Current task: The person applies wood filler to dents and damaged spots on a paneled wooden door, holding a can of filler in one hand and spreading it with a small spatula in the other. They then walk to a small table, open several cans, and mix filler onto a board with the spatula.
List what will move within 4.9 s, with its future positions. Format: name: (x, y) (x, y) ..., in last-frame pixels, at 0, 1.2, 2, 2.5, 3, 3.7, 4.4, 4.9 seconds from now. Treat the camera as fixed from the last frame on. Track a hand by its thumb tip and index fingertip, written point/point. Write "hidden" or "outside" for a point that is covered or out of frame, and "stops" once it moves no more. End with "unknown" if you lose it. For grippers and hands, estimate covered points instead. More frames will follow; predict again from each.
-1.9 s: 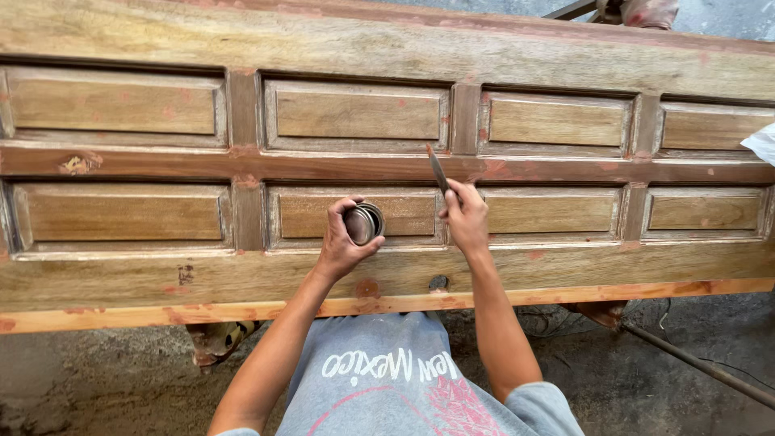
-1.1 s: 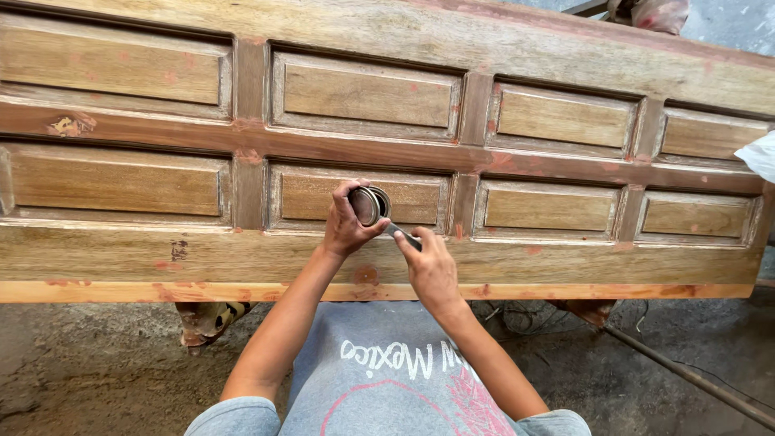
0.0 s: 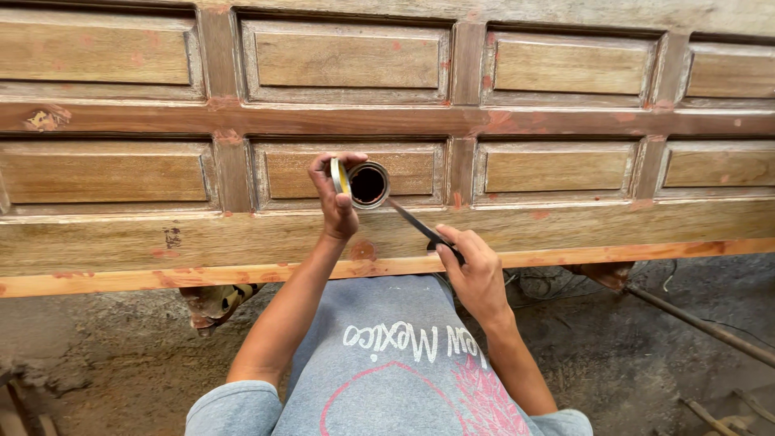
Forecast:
yellow can of wood filler: (367, 185) (364, 186) (371, 181) (373, 179) (360, 183) (351, 187) stops
round metal can lid: (338, 178) (345, 180) (371, 181) (378, 182) (341, 170) (349, 191) stops
small metal spatula: (423, 228) (450, 198) hidden hidden (454, 195) (427, 151) (426, 141) (424, 140)
left hand: (344, 199)/(335, 155) (355, 202)/(346, 154) (380, 204)/(371, 152) (388, 205)/(378, 151) (359, 184)/(337, 138) (373, 195)/(362, 172) (375, 196)/(364, 176) (376, 197)/(365, 177)
right hand: (441, 247)/(442, 228) (469, 220)/(465, 208) (396, 189)/(395, 183) (396, 196)/(394, 187) (482, 211)/(479, 200) (440, 169)/(433, 148) (438, 159)/(430, 142) (436, 159)/(429, 143)

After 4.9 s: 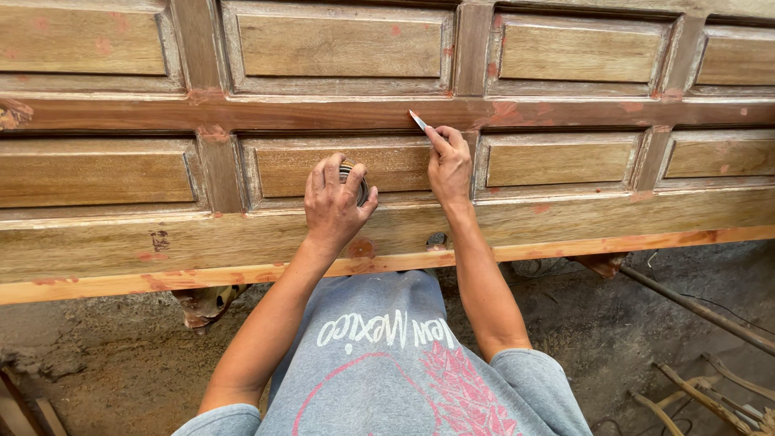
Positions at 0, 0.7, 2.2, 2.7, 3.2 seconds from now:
yellow can of wood filler: (349, 183) (352, 181) (286, 158) (260, 71) outside
round metal can lid: (348, 187) (350, 185) (264, 165) (243, 74) outside
small metal spatula: (421, 125) (412, 122) (465, 185) (480, 206) (470, 211)
left hand: (372, 189)/(361, 168) (375, 190)/(364, 168) (311, 172)/(260, 133) unknown
right hand: (433, 146)/(427, 128) (426, 140)/(419, 124) (468, 200)/(467, 185) (482, 219)/(483, 204) (474, 225)/(474, 210)

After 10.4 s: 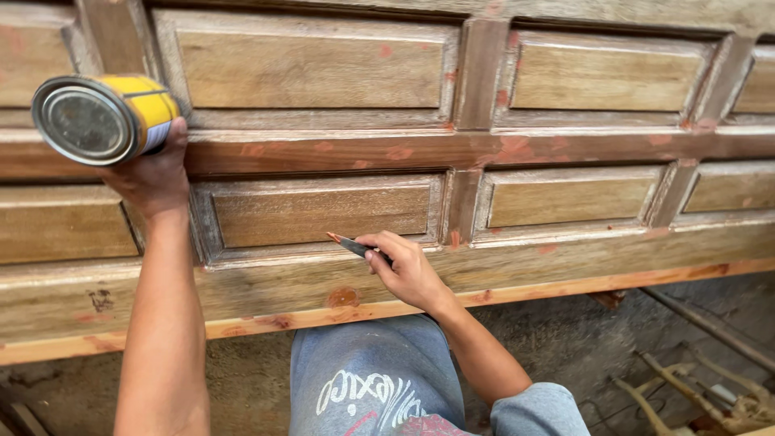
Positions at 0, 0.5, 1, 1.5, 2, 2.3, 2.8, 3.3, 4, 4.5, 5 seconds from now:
yellow can of wood filler: (114, 116) (78, 104) outside (263, 4) (261, 13) (260, 16) (256, 18) (252, 19) (246, 16) outside outside
round metal can lid: (82, 121) (35, 106) outside outside (243, 11) (242, 14) (237, 16) (231, 16) (223, 13) outside outside
small metal spatula: (356, 247) (367, 258) (486, 151) (480, 77) (483, 96) (483, 85) (473, 88) (466, 92) (472, 77) (466, 174) (463, 255)
left hand: (187, 130)/(108, 106) (154, 115)/(78, 87) (337, 21)/outside (324, 33)/outside (323, 39)/outside (323, 41)/outside (319, 43)/(244, 0) (315, 41)/(242, 1) (309, 41)/outside unknown
right hand: (367, 254)/(356, 240) (379, 268)/(373, 251) (485, 168)/(493, 152) (466, 114)/(478, 87) (471, 137)/(480, 111) (471, 126)/(481, 100) (466, 125)/(473, 99) (459, 128)/(467, 103) (468, 112)/(477, 84) (470, 193)/(475, 171) (466, 274)/(469, 252)

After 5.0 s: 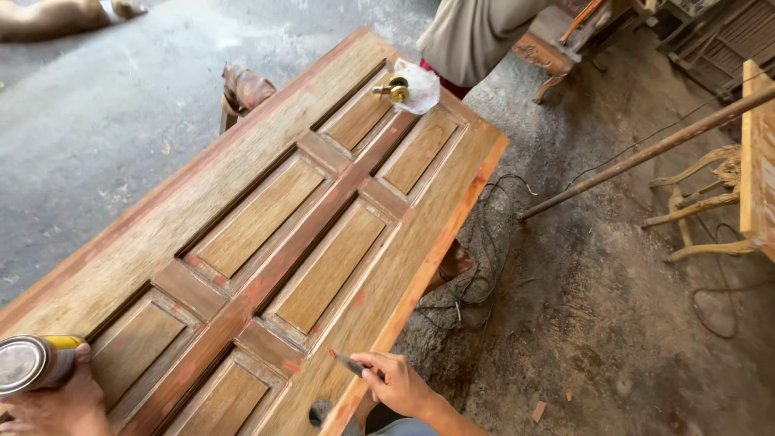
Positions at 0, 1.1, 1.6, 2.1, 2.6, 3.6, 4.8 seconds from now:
yellow can of wood filler: (39, 361) outside outside outside outside outside outside
round metal can lid: (16, 365) outside outside outside outside outside outside
small metal spatula: (350, 363) (317, 411) (435, 291) (415, 308) (428, 306) (426, 295) outside
left hand: (93, 323)/outside outside outside outside outside outside outside
right hand: (366, 371)/(353, 356) (336, 415)/(321, 398) (441, 301)/(438, 293) (421, 323)/(414, 308) (446, 322)/(435, 308) (439, 300)/(427, 291) outside

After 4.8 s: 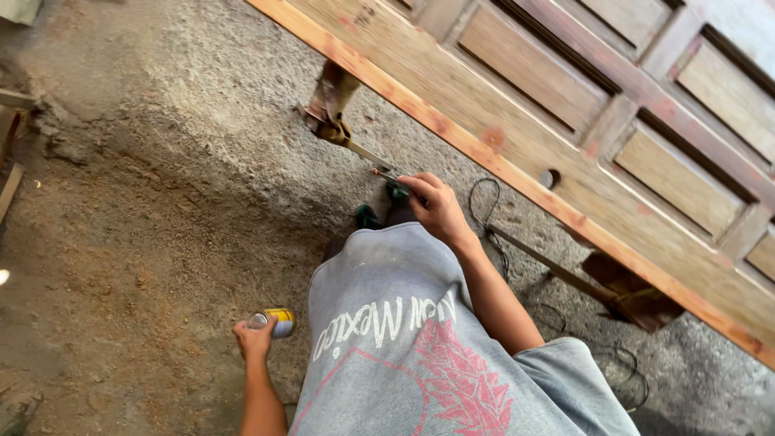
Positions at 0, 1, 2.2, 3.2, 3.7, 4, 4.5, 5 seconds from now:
yellow can of wood filler: (274, 322) (216, 249) (54, 65) outside outside outside outside outside
round metal can lid: (258, 322) (200, 253) (30, 57) outside outside outside outside outside
small metal spatula: (394, 180) (291, 67) outside (244, 3) outside outside outside (246, 15)
left hand: (281, 304)/(235, 310) (221, 235)/(190, 239) (70, 55)/(28, 31) outside outside outside outside outside
right hand: (412, 196)/(401, 180) (315, 85)/(297, 64) outside (228, 18)/(244, 10) (220, 4)/outside (220, 3)/outside (227, 9)/outside (234, 20)/(249, 20)

